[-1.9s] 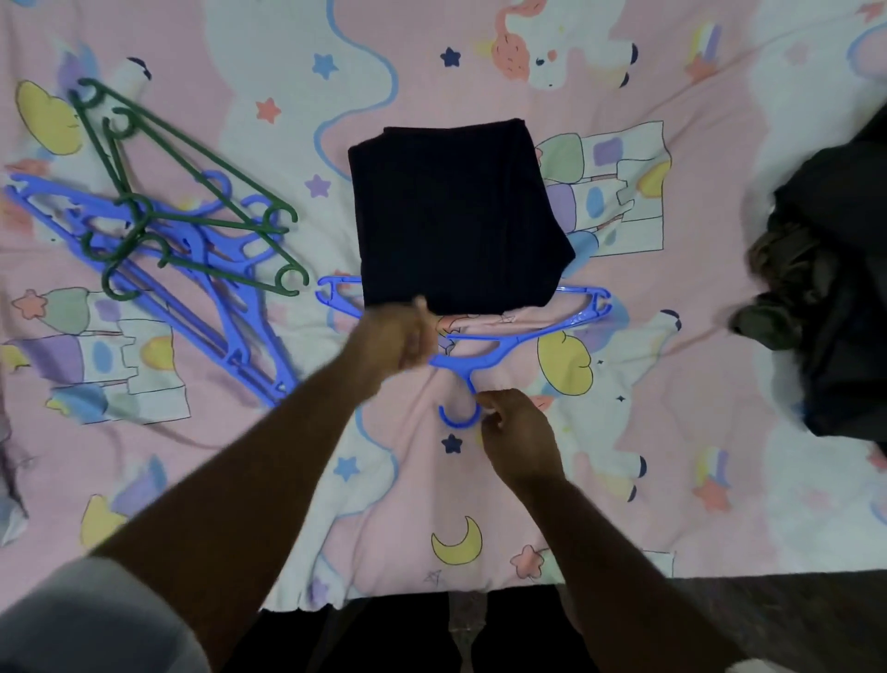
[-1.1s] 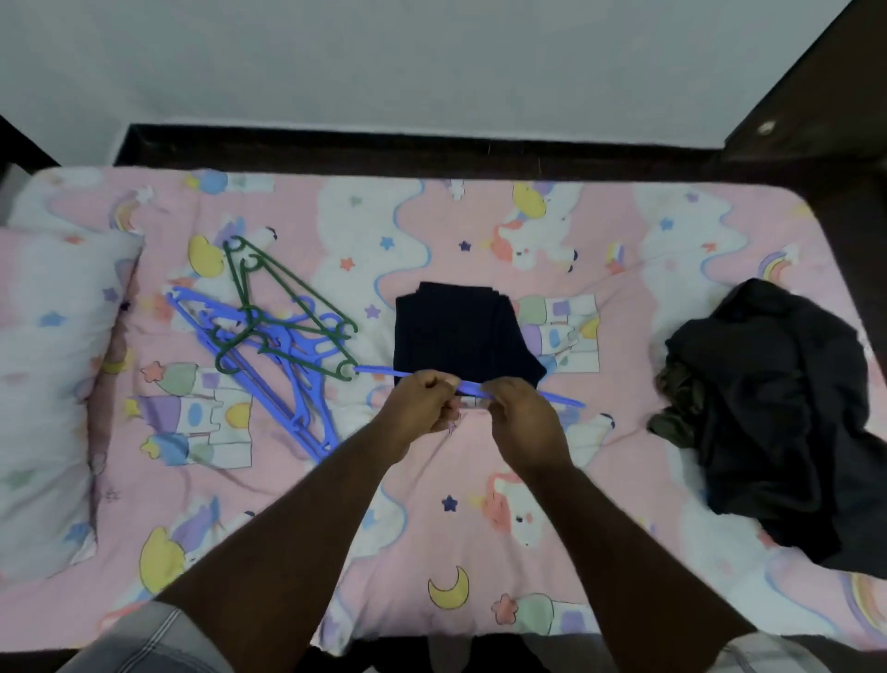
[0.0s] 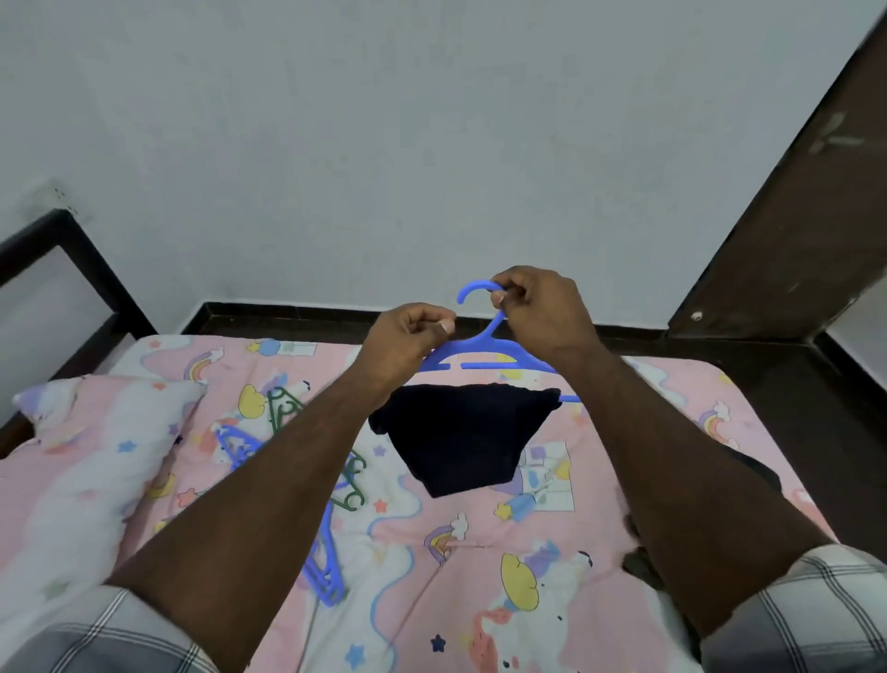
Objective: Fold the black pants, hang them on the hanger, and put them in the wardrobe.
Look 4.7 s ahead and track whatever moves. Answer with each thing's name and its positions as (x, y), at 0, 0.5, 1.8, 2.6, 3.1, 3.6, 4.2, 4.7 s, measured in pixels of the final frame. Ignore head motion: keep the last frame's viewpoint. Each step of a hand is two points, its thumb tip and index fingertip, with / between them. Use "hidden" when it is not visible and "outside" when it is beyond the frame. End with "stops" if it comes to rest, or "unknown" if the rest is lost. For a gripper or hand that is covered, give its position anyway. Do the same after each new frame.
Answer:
black pants: (464, 433) (506, 332) (500, 281) (512, 288) (498, 302) (477, 307) (317, 372) (111, 507)
blue plastic hanger: (482, 344) (567, 176) outside outside outside (567, 11) (321, 59) outside
left hand: (447, 324)/(453, 319) (374, 299)/(385, 299) (378, 255)/(385, 239) (389, 317)/(400, 308) (353, 283)/(356, 263) (455, 61)/(442, 49) (189, 110)/(227, 135) outside
right hand: (502, 292)/(491, 291) (616, 86)/(595, 83) outside outside outside outside (537, 134)/(523, 168) (375, 165)/(357, 174)

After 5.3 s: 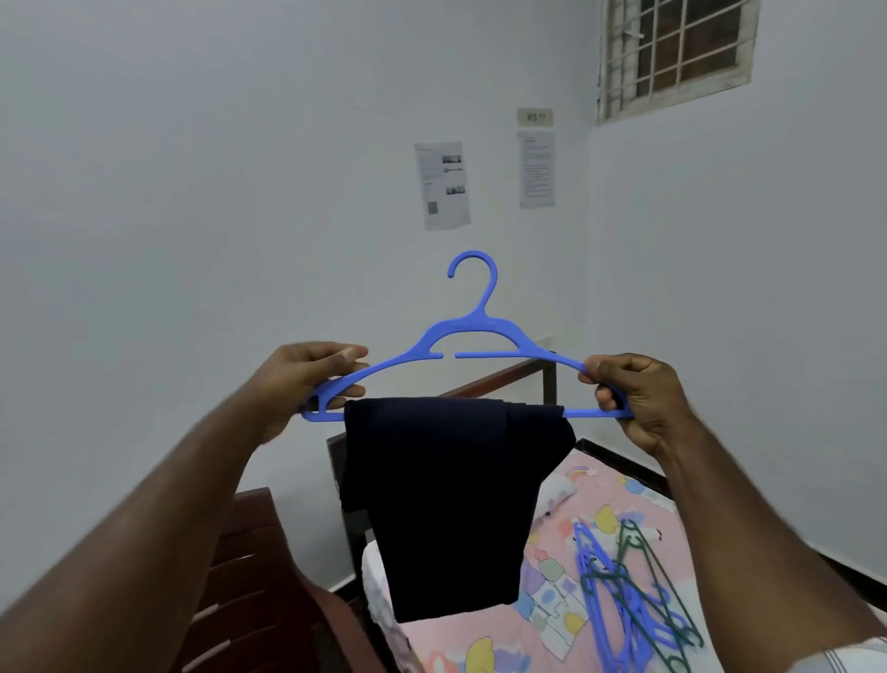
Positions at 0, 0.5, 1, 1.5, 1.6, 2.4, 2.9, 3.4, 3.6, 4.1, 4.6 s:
black pants: (450, 500) (329, 560) outside hidden hidden hidden hidden hidden hidden hidden hidden
blue plastic hanger: (474, 325) (330, 362) (98, 474) outside hidden hidden hidden hidden hidden hidden hidden
left hand: (356, 355)/(366, 355) (141, 415)/(169, 400) outside unknown
right hand: (589, 365)/(585, 368) (465, 378)/(463, 381) (328, 394)/(292, 425) outside outside unknown

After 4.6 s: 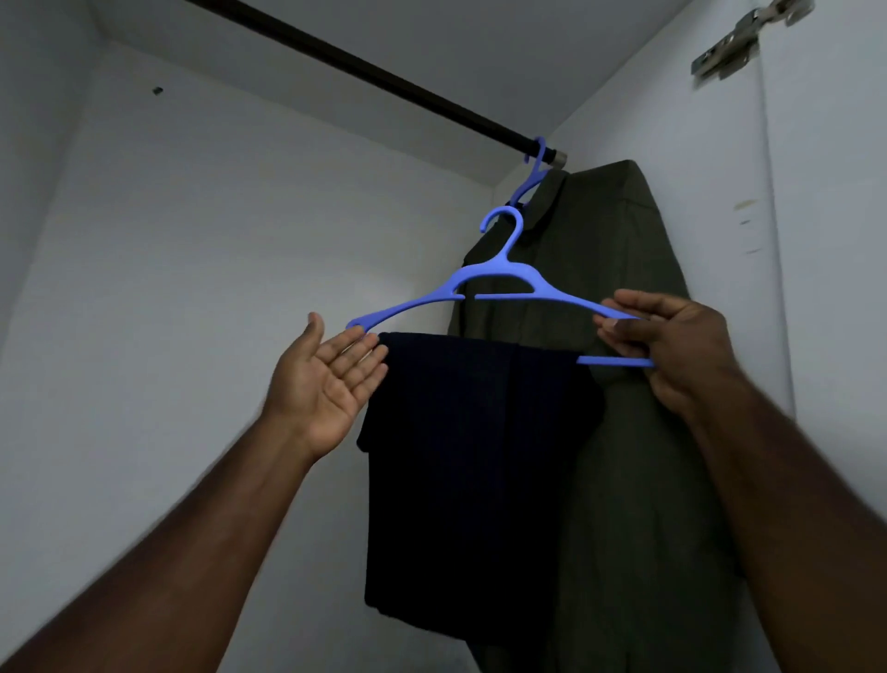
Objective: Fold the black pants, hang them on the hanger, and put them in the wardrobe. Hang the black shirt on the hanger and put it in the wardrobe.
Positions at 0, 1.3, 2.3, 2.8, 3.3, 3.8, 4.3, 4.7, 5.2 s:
black pants: (471, 479) (482, 301) (483, 311) (489, 300) (489, 300) hidden hidden hidden hidden
blue plastic hanger: (496, 269) (502, 168) (491, 174) (500, 168) (500, 168) hidden hidden hidden hidden
left hand: (319, 314)/(366, 332) (401, 260)/(440, 271) (426, 272)/(450, 284) (528, 337)/(492, 300) outside unknown
right hand: (606, 326)/(614, 299) (570, 189)/(575, 170) (572, 209)/(609, 160) (578, 336)/(595, 262) outside unknown

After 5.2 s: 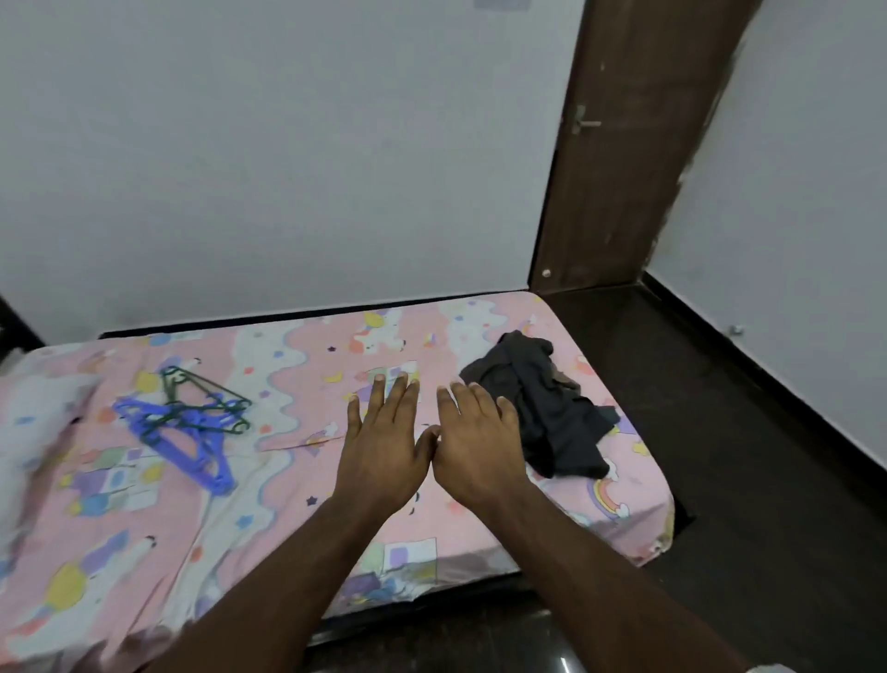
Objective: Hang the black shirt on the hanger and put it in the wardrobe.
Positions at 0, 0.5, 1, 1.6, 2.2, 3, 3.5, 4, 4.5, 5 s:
black button-up shirt: (543, 405) (543, 405) (534, 409) (520, 422) (499, 387) (488, 401) (496, 419) (494, 414) (476, 388) (418, 358)
left hand: (430, 422)/(413, 378) (496, 352)/(494, 336) (532, 322)/(525, 323) (519, 337)/(516, 337) (405, 366)/(409, 370) (411, 372)/(414, 375) (423, 370)/(420, 370) (432, 382)/(430, 382) (401, 357)/(405, 352) (346, 273)/(348, 272)
right hand: (439, 431)/(443, 389) (537, 367)/(536, 375) (568, 336)/(568, 344) (531, 344)/(527, 346) (418, 380)/(418, 385) (450, 368)/(448, 374) (442, 373)/(441, 374) (438, 378)/(438, 381) (417, 354)/(413, 353) (358, 253)/(343, 252)

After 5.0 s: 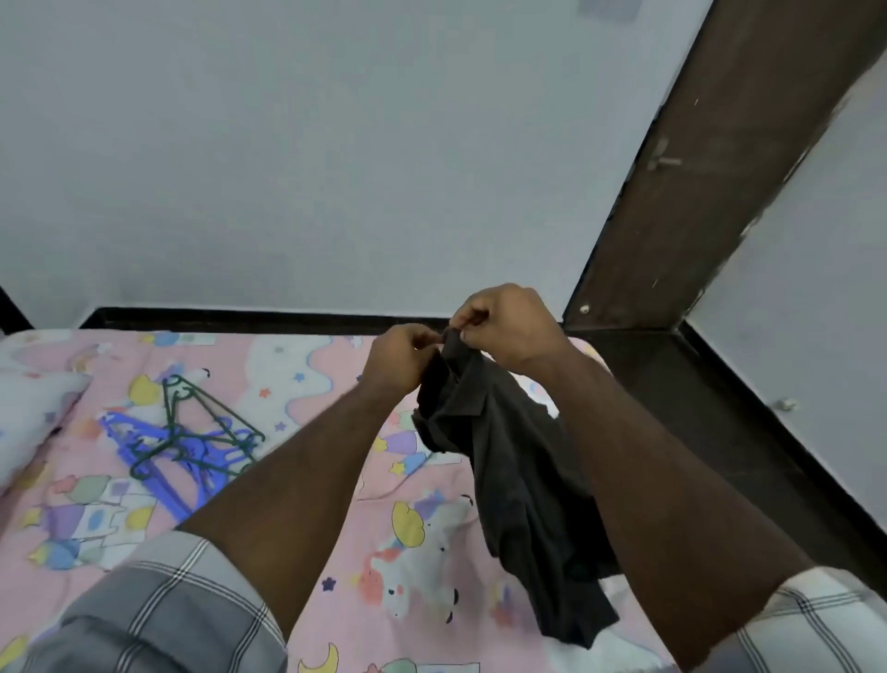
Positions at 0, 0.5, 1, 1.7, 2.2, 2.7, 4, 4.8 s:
black button-up shirt: (524, 479) (467, 503) (412, 589) (374, 555) (372, 516) (374, 495) stops
green plastic hanger: (201, 423) (201, 423) (201, 423) (201, 423) (201, 423) (201, 423) (193, 429) (332, 442)
left hand: (440, 346)/(439, 341) (410, 325)/(413, 330) (342, 326)/(363, 309) (294, 365)/(304, 367) (332, 402)/(324, 391) (340, 470)/(333, 461) (228, 460)/(232, 458) (253, 450)/(268, 441)
right hand: (474, 335)/(453, 330) (543, 303)/(509, 300) (570, 370)/(552, 349) (444, 371)/(425, 368) (401, 399)/(398, 398) (384, 465)/(386, 464) (244, 445)/(241, 441) (366, 437)/(368, 446)

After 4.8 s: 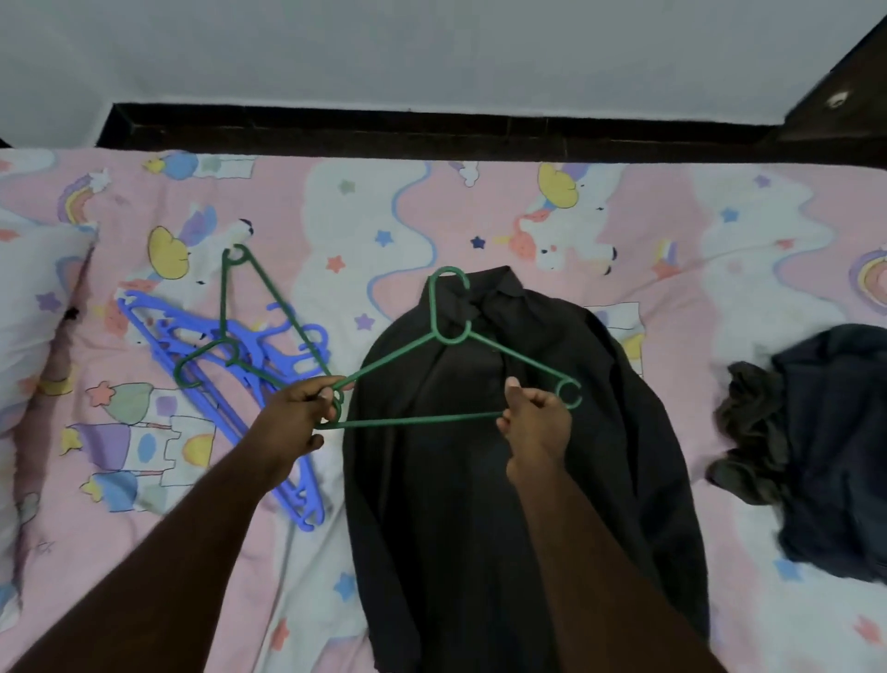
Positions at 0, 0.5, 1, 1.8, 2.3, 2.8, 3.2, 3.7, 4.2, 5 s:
black button-up shirt: (499, 479) (499, 479) (509, 471) (502, 457) (507, 464) (499, 457) (496, 449) (487, 441) (500, 454) (512, 476)
green plastic hanger: (450, 377) (521, 331) (424, 316) (396, 323) (506, 315) (496, 323) (510, 321) (527, 316) (511, 340) (515, 346)
left hand: (328, 398)/(351, 383) (409, 367)/(408, 357) (414, 351)/(419, 341) (386, 355)/(392, 347) (460, 352)/(463, 361) (430, 306)/(436, 295) (441, 279)/(426, 297) (401, 291)/(413, 285) (444, 282)/(444, 277) (505, 448)/(508, 442)
right hand: (511, 381)/(516, 399) (562, 359)/(565, 356) (535, 359)/(534, 352) (546, 325)/(544, 328) (530, 326)/(527, 322) (491, 297)/(484, 291) (509, 293)/(494, 292) (532, 286)/(519, 282) (532, 316)/(525, 309) (538, 459)/(540, 450)

